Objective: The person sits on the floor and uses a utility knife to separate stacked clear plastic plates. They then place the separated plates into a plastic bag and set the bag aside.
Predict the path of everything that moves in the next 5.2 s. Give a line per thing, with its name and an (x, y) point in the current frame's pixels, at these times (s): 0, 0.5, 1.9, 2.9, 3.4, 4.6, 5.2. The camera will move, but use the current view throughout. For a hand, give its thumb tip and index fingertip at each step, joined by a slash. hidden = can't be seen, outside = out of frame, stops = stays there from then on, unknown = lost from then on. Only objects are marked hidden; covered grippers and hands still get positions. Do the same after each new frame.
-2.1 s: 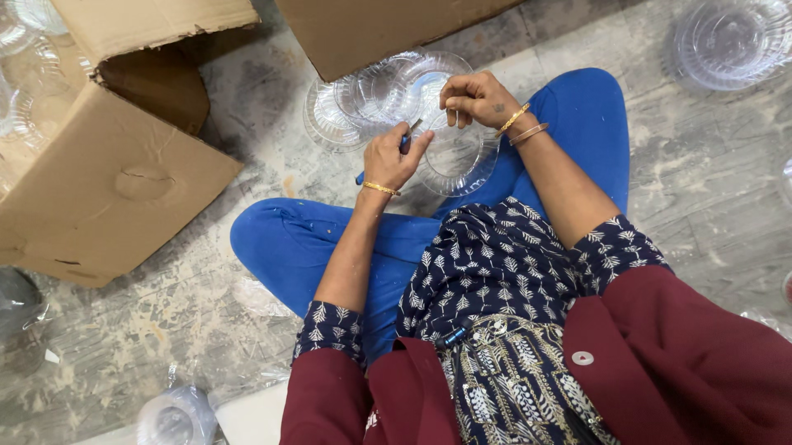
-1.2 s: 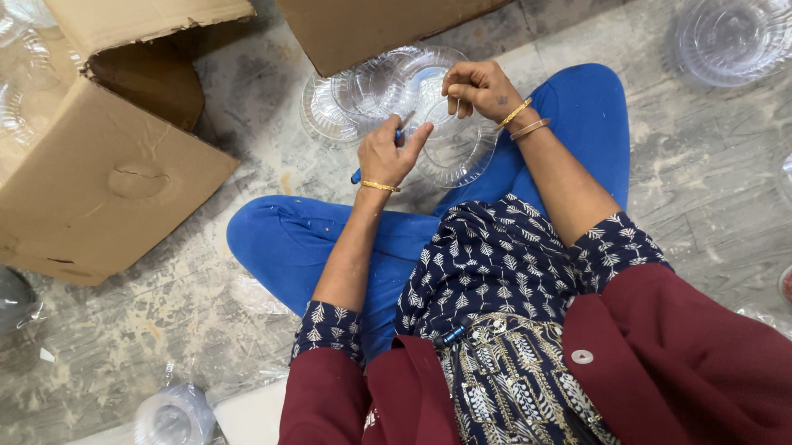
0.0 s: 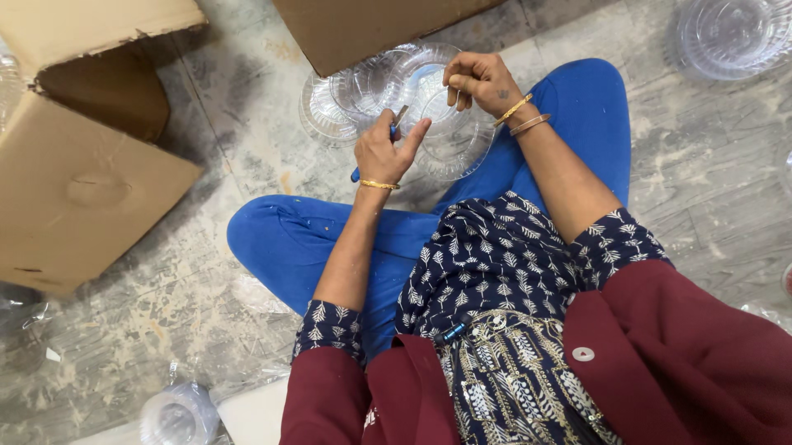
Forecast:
blue utility knife: (389, 133) (386, 134) (387, 138) (389, 140) (387, 141) (387, 141) (381, 152)
left hand: (425, 125)/(396, 138) (424, 124)/(394, 138) (418, 120)/(394, 139) (418, 121)/(399, 138) (419, 121)/(396, 141) (412, 121)/(392, 141) (408, 123)/(388, 148)

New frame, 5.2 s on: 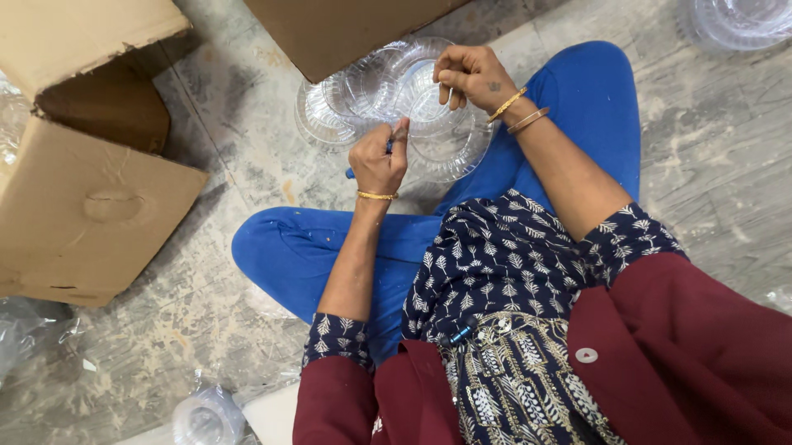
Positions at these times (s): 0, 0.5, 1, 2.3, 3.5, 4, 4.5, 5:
blue utility knife: (382, 150) (385, 156) (381, 154) (388, 147) (368, 152) (374, 156) (373, 155) (362, 145)
clear plastic plate: (442, 131) (446, 111) (439, 96) (431, 83) outside outside outside outside
left hand: (408, 118)/(389, 145) (410, 128)/(394, 152) (406, 129)/(387, 153) (418, 125)/(396, 145) (385, 128)/(381, 114) (389, 135)/(393, 124) (390, 135)/(391, 126) (378, 122)/(377, 115)
right hand: (442, 74)/(437, 79) (442, 79)/(438, 83) (443, 78)/(440, 81) (448, 67)/(443, 70) outside (789, 35)/(779, 33) (609, 15)/outside (428, 78)/(445, 36)

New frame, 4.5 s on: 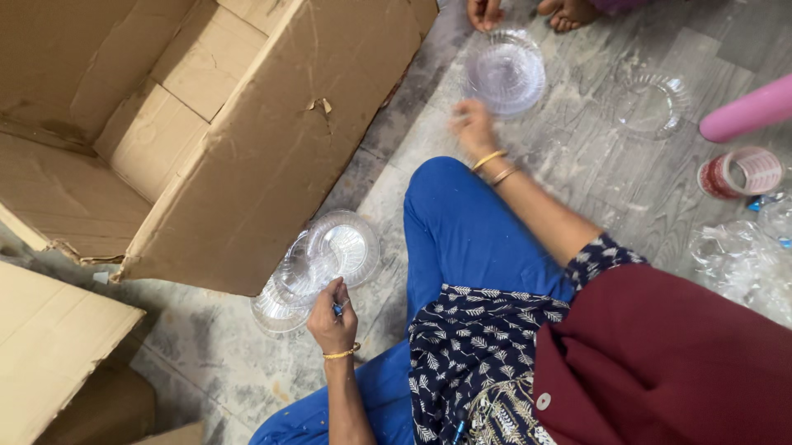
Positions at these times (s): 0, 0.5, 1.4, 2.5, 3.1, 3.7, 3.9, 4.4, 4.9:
blue utility knife: (338, 310) (325, 308) (327, 316) (303, 335) (301, 336) (315, 332) (324, 328) (343, 318) (353, 319)
clear plastic plate: (342, 248) (345, 251) (458, 66) (505, 119) (528, 139) (653, 105) stops
clear plastic plate: hidden hidden (342, 257) (302, 268) (306, 272) (318, 265) (330, 266) (368, 263) (390, 268)
left hand: (342, 287)/(339, 280) (328, 282)/(324, 277) (331, 291)/(327, 287) (292, 306)/(299, 305) (292, 307)/(300, 307) (308, 302)/(314, 302) (321, 299)/(327, 298) (346, 291)/(349, 288) (360, 293)/(358, 285)
right hand: (446, 118)/(452, 98) (351, 225)/(346, 192) (480, 77)/(487, 68) (547, 102)/(534, 112) (512, 172)/(511, 148) (556, 133)/(563, 122) (457, 169)/(454, 157) (460, 112)/(459, 98) (453, 188)/(443, 190)

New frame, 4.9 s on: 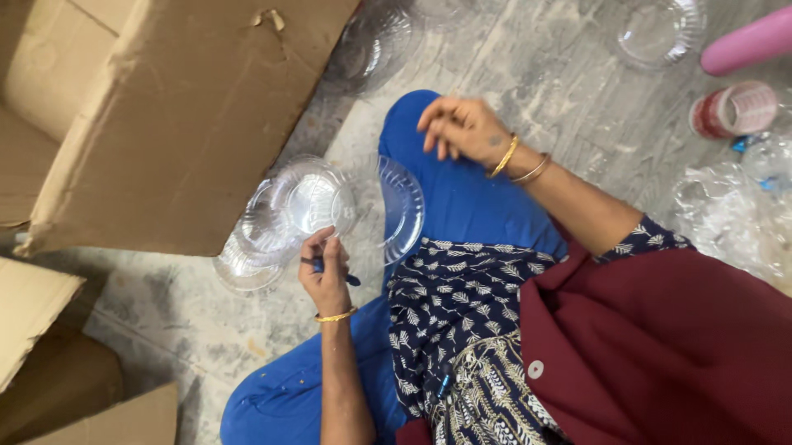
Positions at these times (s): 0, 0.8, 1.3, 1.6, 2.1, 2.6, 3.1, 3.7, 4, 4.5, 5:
blue utility knife: (327, 268) (309, 278) (301, 282) (302, 279) (306, 278) (309, 278) (320, 269) (326, 252) (326, 242) (331, 235) (330, 230)
clear plastic plate: (364, 214) (509, 68) (509, 76) (510, 75) (523, 46) hidden hidden hidden hidden hidden hidden
stack of clear plastic plates: (369, 47) (369, 47) (369, 47) (369, 47) (369, 47) (368, 32) (376, 53) (390, 54) (387, 68) (364, 94) (420, 42)
left hand: (333, 241)/(331, 232) (308, 248)/(306, 239) (298, 251)/(298, 244) (300, 248)/(302, 243) (304, 247)/(306, 241) (307, 250)/(307, 242) (327, 241)/(328, 235) (334, 227)/(333, 221) (333, 217)/(333, 212) (338, 212)/(336, 209) (339, 208)/(334, 206)
right hand: (431, 124)/(421, 126) (535, 77)/(557, 66) (549, 73)/(563, 58) (507, 105)/(524, 71) (504, 87)/(497, 78) (399, 60)/(393, 54) (388, 32)/(421, 3) (434, 1)/outside (412, 11)/outside (375, 67)/(369, 16) (446, 39)/(455, 4)

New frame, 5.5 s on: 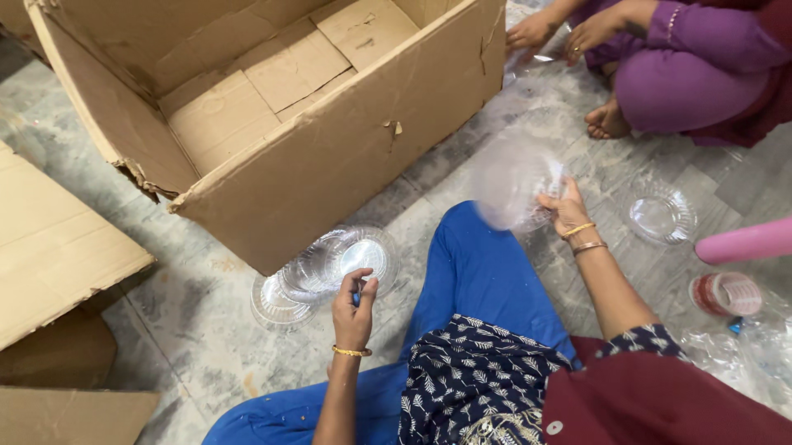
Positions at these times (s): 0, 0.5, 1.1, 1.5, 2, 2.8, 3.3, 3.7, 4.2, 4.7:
blue utility knife: (355, 298) (343, 292) (366, 268) (373, 264) (356, 264) (357, 281) (376, 296) (377, 307) (382, 313) (358, 279)
stack of clear plastic plates: (517, 183) (392, 262) (404, 241) (408, 237) (396, 241) (395, 258) (421, 303) (425, 311) (428, 322) (400, 266)
left hand: (374, 281)/(371, 272) (348, 271)/(342, 255) (391, 254)/(371, 241) (399, 250)/(380, 241) (380, 251)/(370, 238) (384, 268)/(372, 252) (399, 295)/(373, 277) (398, 306)/(392, 290) (405, 310)/(401, 297) (382, 270)/(368, 260)
right hand: (535, 193)/(550, 166) (424, 255)/(415, 221) (427, 228)/(417, 214) (431, 215)/(430, 185) (430, 216)/(423, 188) (419, 270)/(418, 208) (419, 340)/(383, 264) (405, 309)/(397, 265) (414, 297)/(414, 287) (411, 244)/(405, 227)

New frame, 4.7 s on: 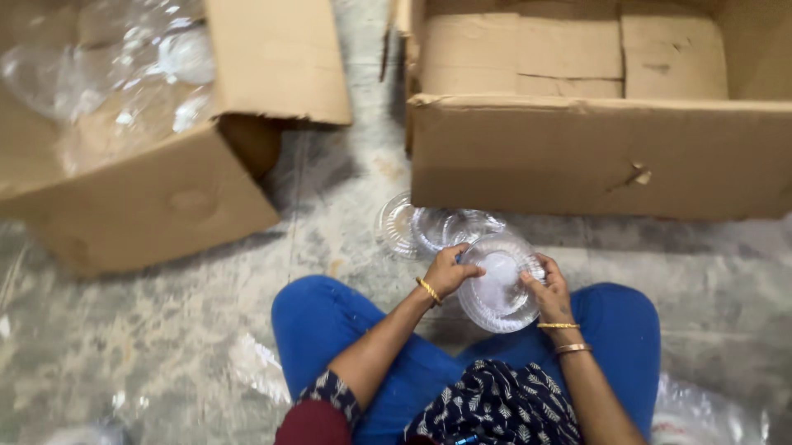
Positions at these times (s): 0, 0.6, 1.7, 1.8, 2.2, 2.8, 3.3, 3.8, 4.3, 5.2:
blue utility knife: (455, 260) (375, 213) (216, 339) (225, 356) (198, 365) (407, 214) (440, 240) (445, 246) (452, 251) (440, 248)
stack of clear plastic plates: (500, 282) (375, 155) (181, 294) (206, 305) (212, 305) (214, 312) stops
clear plastic plate: (493, 251) (493, 251) (486, 249) (488, 256) (491, 257) (497, 257) (490, 261) (501, 272) (490, 289) (492, 287)
left hand: (482, 270)/(475, 252) (363, 166)/(355, 164) (173, 300)/(174, 298) (194, 314)/(197, 314) (190, 327)/(166, 339) (429, 209)/(421, 201) (457, 237)/(453, 215) (465, 238)/(473, 213) (460, 246)/(485, 225) (442, 246)/(467, 226)
right hand: (522, 271)/(528, 253) (543, 229)/(537, 224) (515, 263)/(517, 256) (512, 268)/(515, 259) (506, 257)/(526, 236) (514, 244)/(528, 222) (512, 245)/(513, 231) (518, 241)/(511, 235) (508, 249)/(499, 244) (500, 247)/(492, 235)

